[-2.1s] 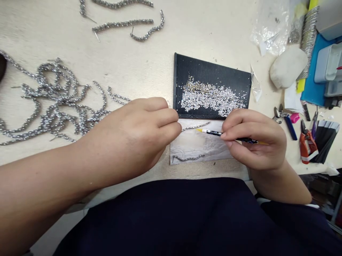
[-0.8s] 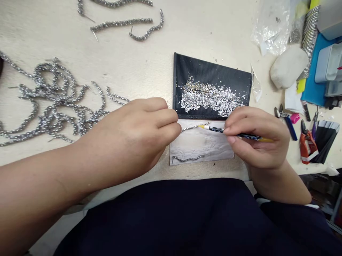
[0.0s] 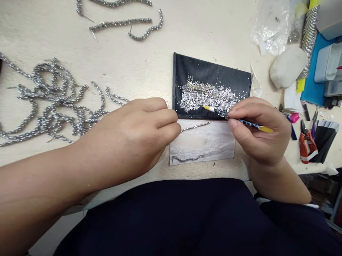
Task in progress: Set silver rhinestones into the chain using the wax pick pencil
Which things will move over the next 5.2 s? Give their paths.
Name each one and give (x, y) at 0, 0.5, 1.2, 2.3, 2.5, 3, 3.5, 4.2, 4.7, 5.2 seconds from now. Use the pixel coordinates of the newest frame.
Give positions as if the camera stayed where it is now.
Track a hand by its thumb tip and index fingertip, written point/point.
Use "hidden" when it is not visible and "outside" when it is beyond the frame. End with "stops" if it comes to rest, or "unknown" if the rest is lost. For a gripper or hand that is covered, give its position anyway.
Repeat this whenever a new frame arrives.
patterned wax pick pencil with yellow tips: (238, 119) (237, 133) (242, 121) (237, 129) (249, 121) (247, 123) (236, 135) (235, 136) (243, 120) (241, 130)
right hand: (228, 120)/(227, 119) (225, 134)/(224, 138) (230, 121)/(231, 122) (225, 129)/(226, 132) (236, 121)/(235, 121) (236, 122)/(235, 122) (225, 137)/(224, 140) (225, 138)/(223, 143) (231, 122)/(232, 122) (229, 133)/(229, 134)

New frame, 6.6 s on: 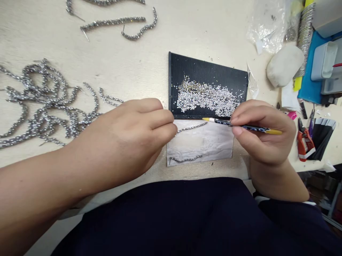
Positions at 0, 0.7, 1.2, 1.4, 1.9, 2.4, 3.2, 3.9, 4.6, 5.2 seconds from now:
patterned wax pick pencil with yellow tips: (242, 126) (242, 124) (243, 120) (240, 129) (239, 129) (240, 117) (237, 132) stops
right hand: (229, 127)/(231, 127) (230, 125)/(232, 126) (231, 122)/(233, 122) (228, 131)/(230, 132) (227, 130)/(227, 132) (230, 117)/(230, 118) (226, 136)/(225, 142) (225, 135)/(223, 142) (226, 134)/(225, 141) (226, 134)/(224, 139)

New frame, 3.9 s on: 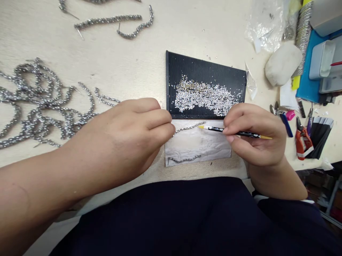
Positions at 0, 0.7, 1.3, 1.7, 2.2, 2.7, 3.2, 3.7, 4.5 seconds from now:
patterned wax pick pencil with yellow tips: (235, 133) (236, 132) (235, 131) (236, 130) (240, 119) (240, 120) (238, 127) (244, 117) (237, 127)
right hand: (223, 135)/(222, 142) (225, 134)/(223, 140) (225, 134)/(223, 138) (224, 133)/(224, 137) (228, 121)/(230, 121) (227, 122)/(229, 123) (226, 128)/(227, 131) (232, 117)/(233, 118) (226, 128)/(226, 131)

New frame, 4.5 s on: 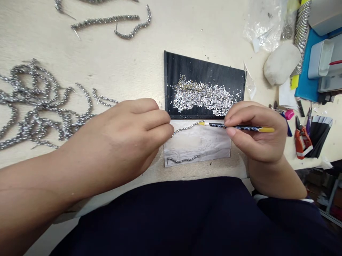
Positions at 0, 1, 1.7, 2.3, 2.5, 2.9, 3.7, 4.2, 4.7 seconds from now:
patterned wax pick pencil with yellow tips: (236, 127) (246, 119) (235, 125) (235, 125) (235, 125) (236, 126) (245, 116) (238, 127) (246, 118)
left hand: (163, 135)/(162, 142) (162, 134)/(161, 142) (163, 134)/(160, 143) (162, 133)/(161, 142) (161, 134)/(160, 142) (163, 133)/(161, 142) (150, 140)/(149, 147) stops
right hand: (225, 128)/(225, 131) (235, 118)/(235, 120) (223, 127)/(224, 129) (224, 126)/(224, 129) (223, 126)/(223, 129) (224, 127)/(225, 130) (233, 115)/(234, 116) (225, 129)/(227, 132) (234, 119)/(235, 118)

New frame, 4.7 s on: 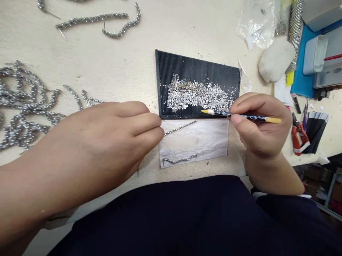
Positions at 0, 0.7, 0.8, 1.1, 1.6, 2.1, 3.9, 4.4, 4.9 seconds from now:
patterned wax pick pencil with yellow tips: (241, 116) (230, 125) (230, 125) (229, 125) (231, 125) (243, 114) (231, 123) (244, 115) (236, 122)
right hand: (229, 117)/(230, 117) (219, 128)/(220, 129) (219, 128)/(220, 130) (218, 128)/(220, 129) (219, 127)/(221, 128) (233, 113)/(232, 114) (220, 124)/(222, 128) (234, 115)/(233, 116) (224, 122)/(227, 124)

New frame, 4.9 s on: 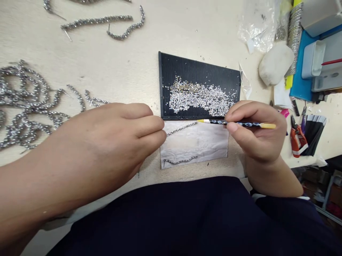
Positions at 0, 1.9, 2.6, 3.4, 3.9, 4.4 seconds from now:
patterned wax pick pencil with yellow tips: (237, 124) (230, 126) (230, 127) stops
right hand: (225, 124)/(228, 125) (219, 127)/(220, 130) (219, 129)/(220, 133) stops

